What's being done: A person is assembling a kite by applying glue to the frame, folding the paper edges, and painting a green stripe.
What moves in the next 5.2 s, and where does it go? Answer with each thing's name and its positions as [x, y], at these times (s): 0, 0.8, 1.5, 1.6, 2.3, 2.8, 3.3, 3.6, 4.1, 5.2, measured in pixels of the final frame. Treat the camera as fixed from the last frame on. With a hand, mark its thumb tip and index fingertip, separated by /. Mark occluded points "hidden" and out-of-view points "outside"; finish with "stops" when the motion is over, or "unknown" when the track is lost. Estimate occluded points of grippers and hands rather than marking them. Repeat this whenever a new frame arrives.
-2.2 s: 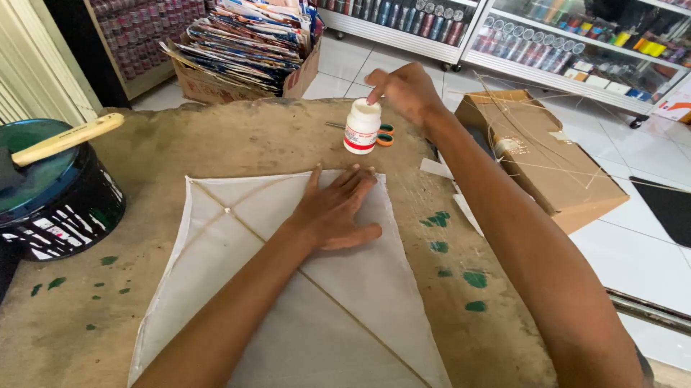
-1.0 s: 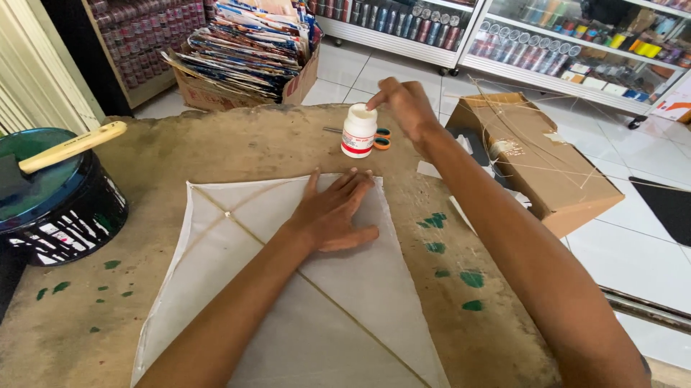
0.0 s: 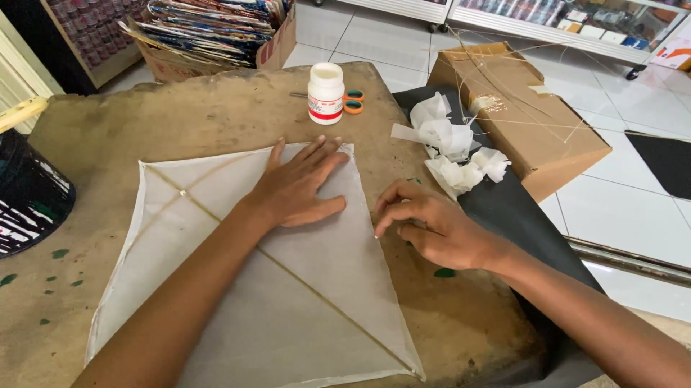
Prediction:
right hand: [404, 226]/[377, 238] [398, 240]/[370, 226] [409, 240]/[371, 230] [409, 241]/[370, 233] [408, 242]/[374, 234] [404, 236]/[370, 224] [415, 245]/[373, 246] [414, 259]/[382, 270] [405, 240]/[366, 231] [362, 129]/[354, 90]

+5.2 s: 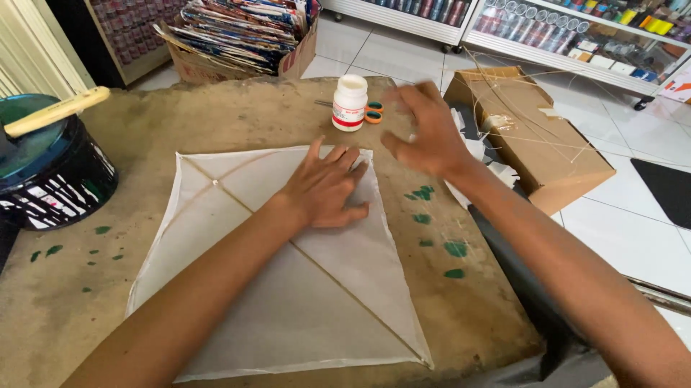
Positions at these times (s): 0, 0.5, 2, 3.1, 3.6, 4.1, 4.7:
left hand: [368, 206]/[362, 168] [367, 232]/[364, 200] [364, 255]/[377, 236] [366, 250]/[387, 253] stops
right hand: [387, 135]/[383, 99] [338, 112]/[351, 90] [431, 269]/[404, 259] [432, 277]/[400, 258] [448, 296]/[416, 294] [431, 286]/[399, 258] [438, 326]/[418, 311]

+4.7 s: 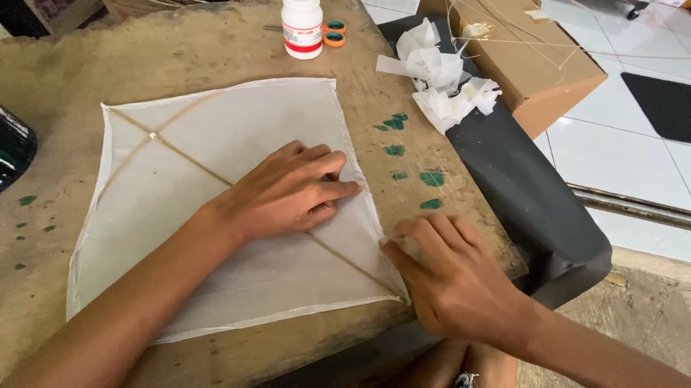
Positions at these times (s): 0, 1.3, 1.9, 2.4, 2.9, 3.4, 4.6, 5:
left hand: [334, 195]/[357, 190] [333, 198]/[356, 189] [327, 200]/[355, 194] [331, 204]/[351, 195] [329, 204]/[352, 196] [330, 201]/[349, 187] [353, 249]/[365, 233] [356, 248]/[372, 233]
right hand: [411, 262]/[389, 249] [426, 246]/[390, 252] [347, 61]/[330, 15] [287, 38]/[297, 10] [279, 32]/[306, 30] outside [429, 262]/[389, 259] [432, 275]/[403, 273]

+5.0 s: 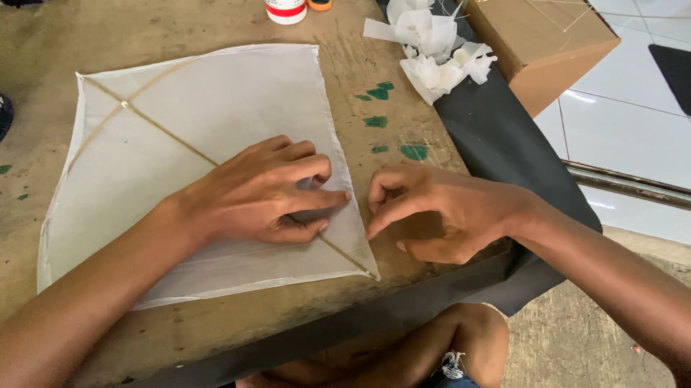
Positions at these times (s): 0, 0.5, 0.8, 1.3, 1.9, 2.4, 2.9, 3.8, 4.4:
left hand: [325, 218]/[343, 203] [326, 219]/[339, 203] [326, 221]/[341, 203] [324, 217]/[334, 205] [324, 218]/[336, 201] [325, 217]/[334, 202] [325, 218]/[335, 204] [311, 234]/[328, 200] [307, 235]/[305, 208]
right hand: [400, 247]/[370, 244] [400, 241]/[362, 238] [398, 226]/[360, 216] [400, 245]/[372, 244] [410, 249]/[374, 254] [413, 255]/[378, 267] [417, 261]/[390, 282] outside outside

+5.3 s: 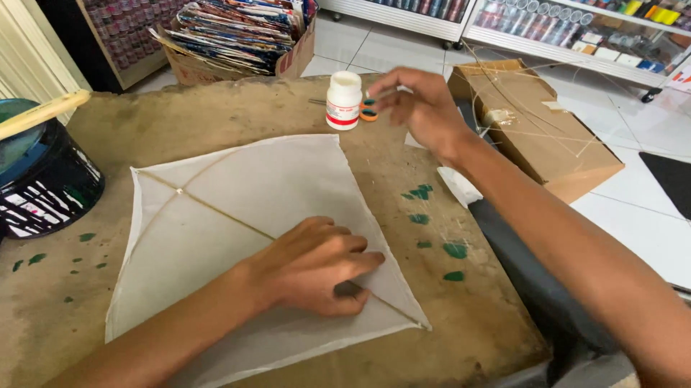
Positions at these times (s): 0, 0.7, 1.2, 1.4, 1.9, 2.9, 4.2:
white paper kite with bamboo frame: [257, 250] [262, 244] [262, 244] [262, 244] [262, 244] [262, 244] [258, 274]
left hand: [362, 289]/[363, 265] [368, 296]/[409, 298] [367, 292]/[412, 296] [367, 293]/[412, 300] [373, 297]/[410, 299] [376, 296]/[409, 296] [337, 289]/[374, 293]
right hand: [397, 119]/[372, 99] [453, 306]/[424, 312] [445, 314]/[419, 311] [448, 315]/[425, 320] [455, 314]/[432, 334] [456, 303]/[421, 308] [443, 237]/[427, 208]

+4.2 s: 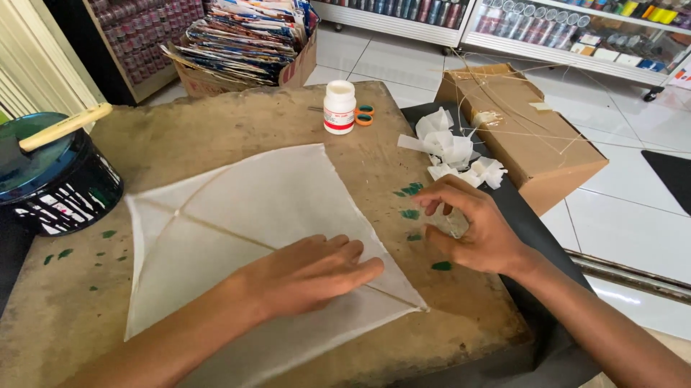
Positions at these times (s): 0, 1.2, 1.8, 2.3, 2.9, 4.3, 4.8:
white paper kite with bamboo frame: [259, 259] [265, 289] [265, 299] [259, 291] [254, 285] stops
left hand: [331, 275]/[365, 277] [350, 273]/[341, 268] [333, 263]/[330, 252] [349, 246]/[338, 195] [348, 221]/[338, 185] [346, 225]/[341, 193] [346, 225]/[344, 203]
right hand: [428, 226]/[411, 199] [411, 202]/[391, 192] [393, 222]/[370, 191] [370, 225]/[348, 168] [367, 210]/[352, 159] [373, 213]/[353, 166] [377, 209]/[355, 170]

